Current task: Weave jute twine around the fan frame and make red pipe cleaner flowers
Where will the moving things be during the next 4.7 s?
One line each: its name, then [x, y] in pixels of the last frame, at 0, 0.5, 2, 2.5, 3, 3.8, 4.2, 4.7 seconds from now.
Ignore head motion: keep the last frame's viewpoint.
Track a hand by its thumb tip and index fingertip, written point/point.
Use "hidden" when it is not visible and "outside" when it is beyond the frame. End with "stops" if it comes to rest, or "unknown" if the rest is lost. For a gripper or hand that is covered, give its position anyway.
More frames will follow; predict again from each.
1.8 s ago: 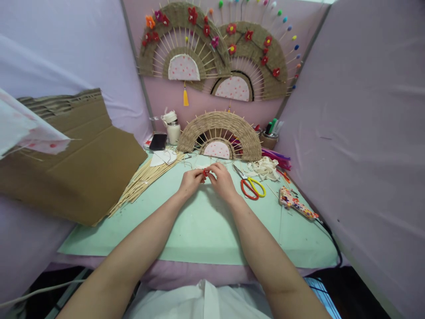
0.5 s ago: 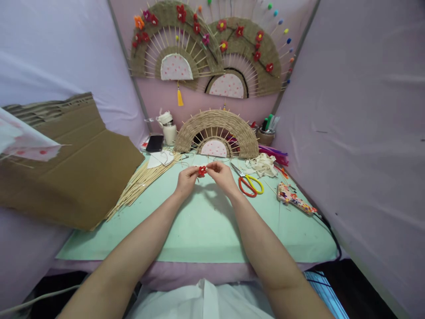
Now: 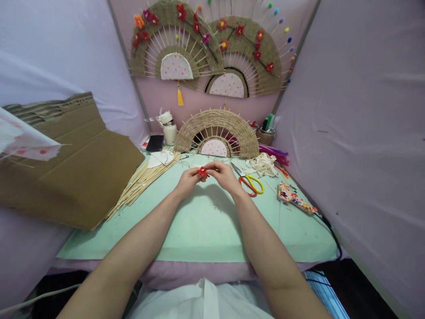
red pipe cleaner flower: [203, 174] [203, 175] [204, 176] [201, 172] [198, 168] [199, 172] [197, 166] [200, 168]
left hand: [205, 173]/[206, 175] [205, 173]/[206, 178] [199, 178]/[204, 182] [202, 172]/[204, 176] [199, 168]/[201, 170] [201, 172]/[200, 176] [198, 167]/[200, 167] [198, 170]/[203, 172]
right hand: [207, 170]/[204, 169] [207, 171]/[205, 171] [206, 171]/[210, 176] [206, 169]/[204, 168] [204, 167]/[205, 168] [203, 172]/[202, 173] stops

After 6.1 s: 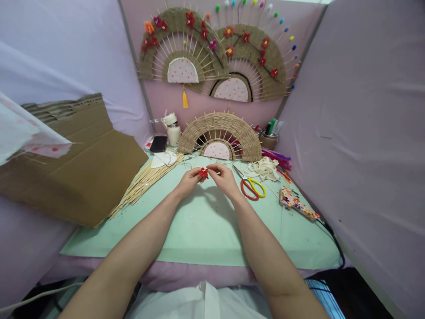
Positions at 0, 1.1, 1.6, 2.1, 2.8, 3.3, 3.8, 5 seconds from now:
left hand: [206, 173]/[206, 178] [207, 171]/[208, 169] [209, 174]/[209, 172] [209, 173]/[208, 172] [206, 172]/[204, 166] [206, 171]/[204, 167] stops

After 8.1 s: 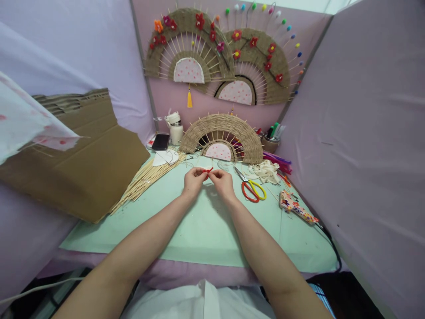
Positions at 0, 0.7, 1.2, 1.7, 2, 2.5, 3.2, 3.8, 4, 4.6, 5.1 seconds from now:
left hand: [209, 172]/[206, 171] [210, 173]/[207, 172] [210, 174]/[209, 173] [209, 173]/[206, 171] [209, 176]/[205, 169] [209, 172]/[209, 167] [210, 176]/[211, 176] [209, 179]/[213, 182] [210, 178]/[213, 180] [214, 180]/[214, 183] [213, 178]/[214, 181]
right hand: [210, 173]/[208, 175] [211, 174]/[209, 176] [212, 175]/[211, 177] [213, 171]/[211, 174] [211, 175]/[210, 178] [215, 170]/[215, 173] [217, 168]/[215, 169] [213, 174]/[212, 178] [215, 171]/[213, 176] stops

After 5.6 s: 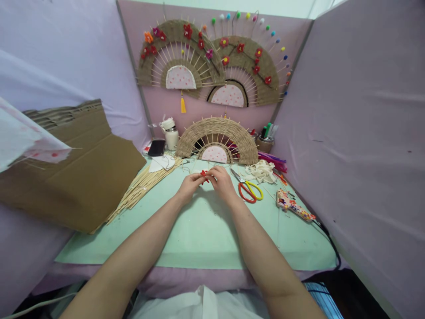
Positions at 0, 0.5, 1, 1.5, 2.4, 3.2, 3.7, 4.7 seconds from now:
red pipe cleaner flower: [205, 175] [200, 173] [203, 175] [201, 173] [207, 182] [207, 184] [202, 171] [203, 172]
left hand: [207, 177]/[209, 179] [203, 173]/[205, 175] [205, 176]/[207, 176] [203, 174]/[205, 176] [205, 183]/[207, 187] [209, 184]/[208, 188] [203, 174]/[205, 173] [204, 174]/[206, 171]
right hand: [206, 175]/[204, 177] [209, 173]/[206, 171] [207, 174]/[204, 176] [213, 169]/[209, 167] [209, 176]/[210, 182] [208, 180]/[207, 181] [206, 175]/[203, 170] [205, 171]/[204, 175]

